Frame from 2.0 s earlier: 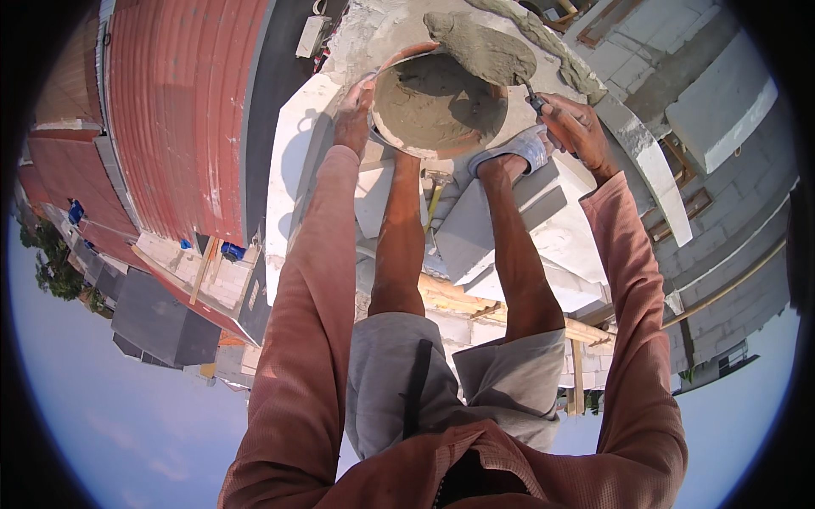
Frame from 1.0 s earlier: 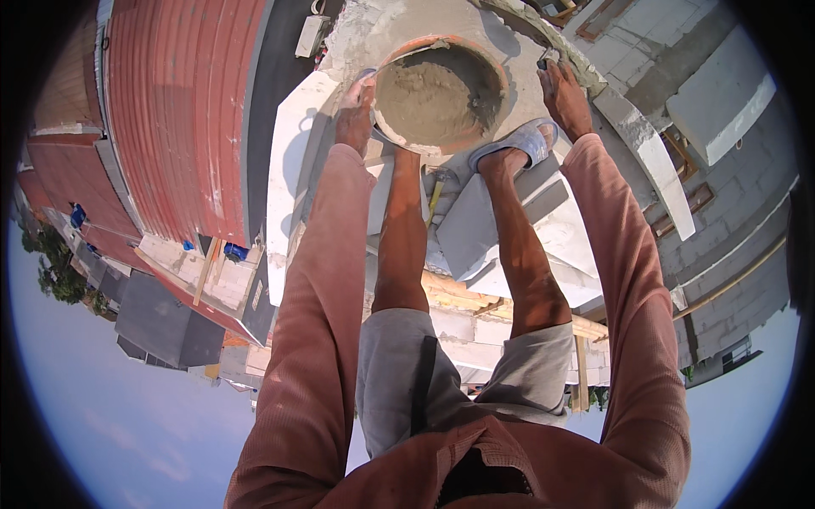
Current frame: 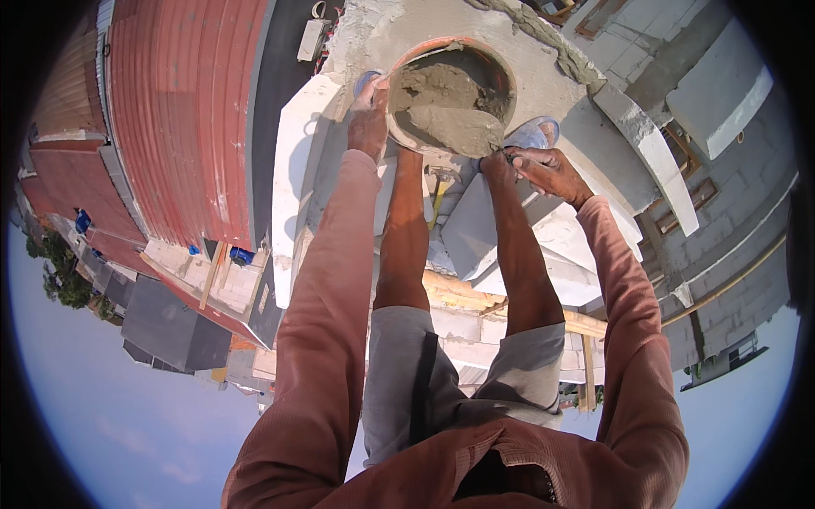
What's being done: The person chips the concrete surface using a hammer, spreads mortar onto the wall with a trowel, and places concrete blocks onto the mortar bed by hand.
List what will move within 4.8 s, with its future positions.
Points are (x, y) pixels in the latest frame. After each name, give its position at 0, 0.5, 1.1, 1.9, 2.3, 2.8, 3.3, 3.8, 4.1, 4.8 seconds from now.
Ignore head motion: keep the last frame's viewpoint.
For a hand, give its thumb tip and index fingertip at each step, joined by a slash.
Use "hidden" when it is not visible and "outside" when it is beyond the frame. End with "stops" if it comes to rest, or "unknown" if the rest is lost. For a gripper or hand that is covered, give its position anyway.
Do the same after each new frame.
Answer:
orange mortar bucket: (451, 97) (452, 90) (440, 97) (426, 96) (426, 97) (439, 97) (487, 122) (492, 116) stops
trowel with orange handle: (474, 136) (499, 77) (524, 17) (442, 1) (500, 29) (543, 98) (475, 154) (499, 148) stops
white concrete block: hidden hidden hidden hidden hidden (598, 235) (598, 235) (598, 235) (586, 240) (571, 225)
left hand: (386, 81)/(386, 77) (377, 76)/(381, 73) (367, 80)/(372, 80) (364, 87)/(359, 81) (367, 89)/(360, 81) (420, 122)/(423, 129) (466, 139)/(465, 134) (427, 78)/(417, 44) (569, 176)/(558, 144) (568, 198)/(562, 165)
right hand: (519, 160)/(515, 166) outside (530, 35)/(536, 23) (472, 12)/(481, 30) (509, 42)/(517, 55) (566, 139)/(558, 135) (492, 198)/(491, 188) (514, 256)/(502, 247) (537, 237)/(521, 234) (545, 230)/(513, 219)

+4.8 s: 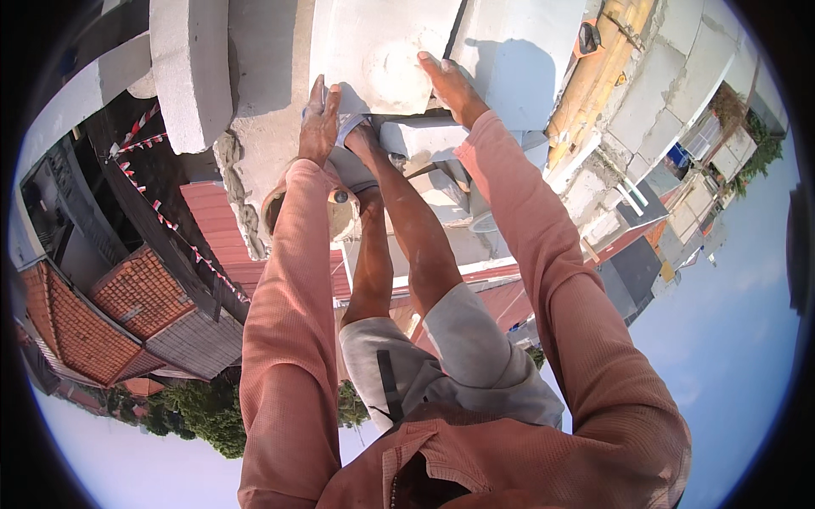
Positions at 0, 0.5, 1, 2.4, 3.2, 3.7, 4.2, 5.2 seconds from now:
white concrete block: (520, 53) (514, 77) (550, 53) outside (224, 417) (235, 321) (234, 288) (237, 312)
white concrete block: (382, 45) outside stops
left hand: (339, 86)/(319, 80) (473, 109)/(459, 91) (522, 130)/(473, 99) (433, 54)/outside (291, 371)/(255, 367) (268, 295)/(243, 293) (256, 272)/(234, 268) (272, 288)/(246, 285)
right hand: (422, 54)/(441, 67) (564, 79)/(543, 76) (581, 129)/(574, 115) outside (276, 310)/(226, 331) (245, 232)/(215, 250) (240, 206)/(205, 224) (250, 224)/(221, 242)

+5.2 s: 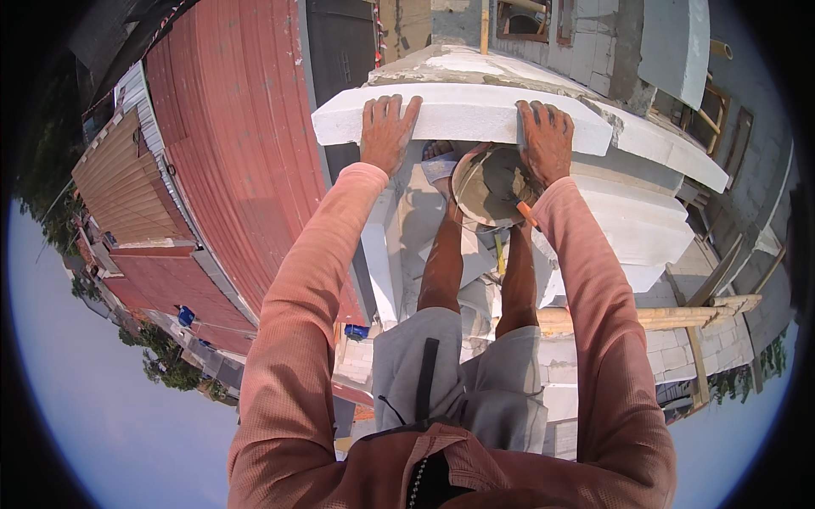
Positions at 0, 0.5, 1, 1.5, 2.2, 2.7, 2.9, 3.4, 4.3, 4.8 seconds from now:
orange mortar bucket: (497, 185) (497, 185) (497, 185) (497, 185) (497, 185) (497, 185) (497, 185) (500, 183) (506, 180) (534, 194)
trowel with orange handle: (514, 200) (514, 200) (514, 200) (514, 200) (514, 200) (514, 200) (514, 200) (512, 198) (506, 196) (533, 203)
white concrete block: (462, 117) (479, 108) (466, 98) (472, 99) (583, 267) (614, 285) (609, 279) (614, 276) (628, 257) (628, 257)
left hand: (397, 129)/(416, 96) (438, 115)/(453, 88) (459, 113)/(470, 84) (459, 111)/(466, 85) (558, 293)/(615, 279) (631, 296)/(635, 293) (626, 293)/(630, 290) (638, 269)/(640, 260) (467, 174)/(458, 146) (496, 192)/(498, 160)
right hand: (533, 145)/(522, 104) (549, 144)/(546, 103) (561, 140)/(565, 97) (563, 141)/(566, 101) (616, 341)/(651, 309) (608, 346)/(630, 327) (603, 334)/(622, 314) (621, 296)/(630, 277) (516, 211)/(521, 204) (530, 220)/(535, 212)

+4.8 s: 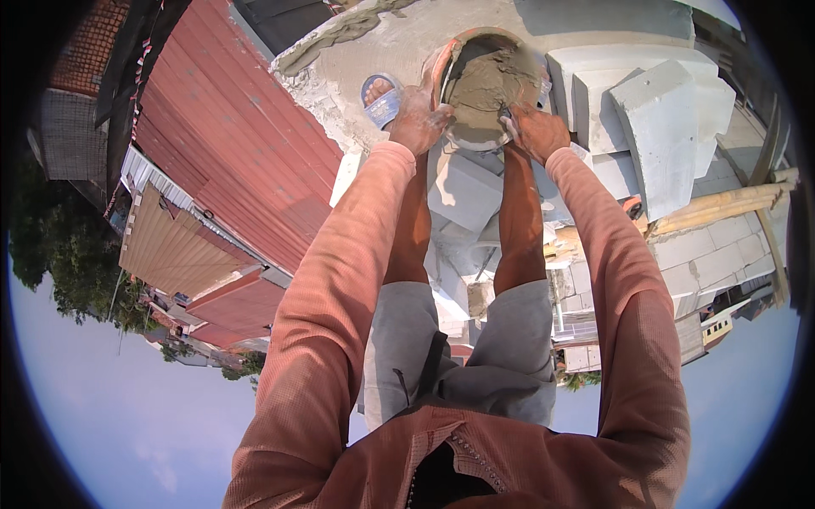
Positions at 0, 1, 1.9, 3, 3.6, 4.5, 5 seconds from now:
orange mortar bucket: (488, 89) (453, 103) (453, 103) (437, 102) (451, 103) (482, 86) (455, 84)
trowel with orange handle: (499, 102) (517, 23) (535, 16) (572, 41) outside (478, 109) (533, 93)
left hand: (446, 108)/(430, 71) (410, 143)/(392, 113) (403, 142)/(388, 113) (400, 138)/(379, 112) (409, 137)/(388, 118) (435, 118)/(421, 78) (397, 105)/(389, 68)
right hand: (511, 123)/(517, 111) (534, 45)/(541, 48) (563, 27)/(566, 44) (627, 65)/(630, 85) (656, 12)/outside (485, 139)/(494, 133) (568, 125)/(568, 112)

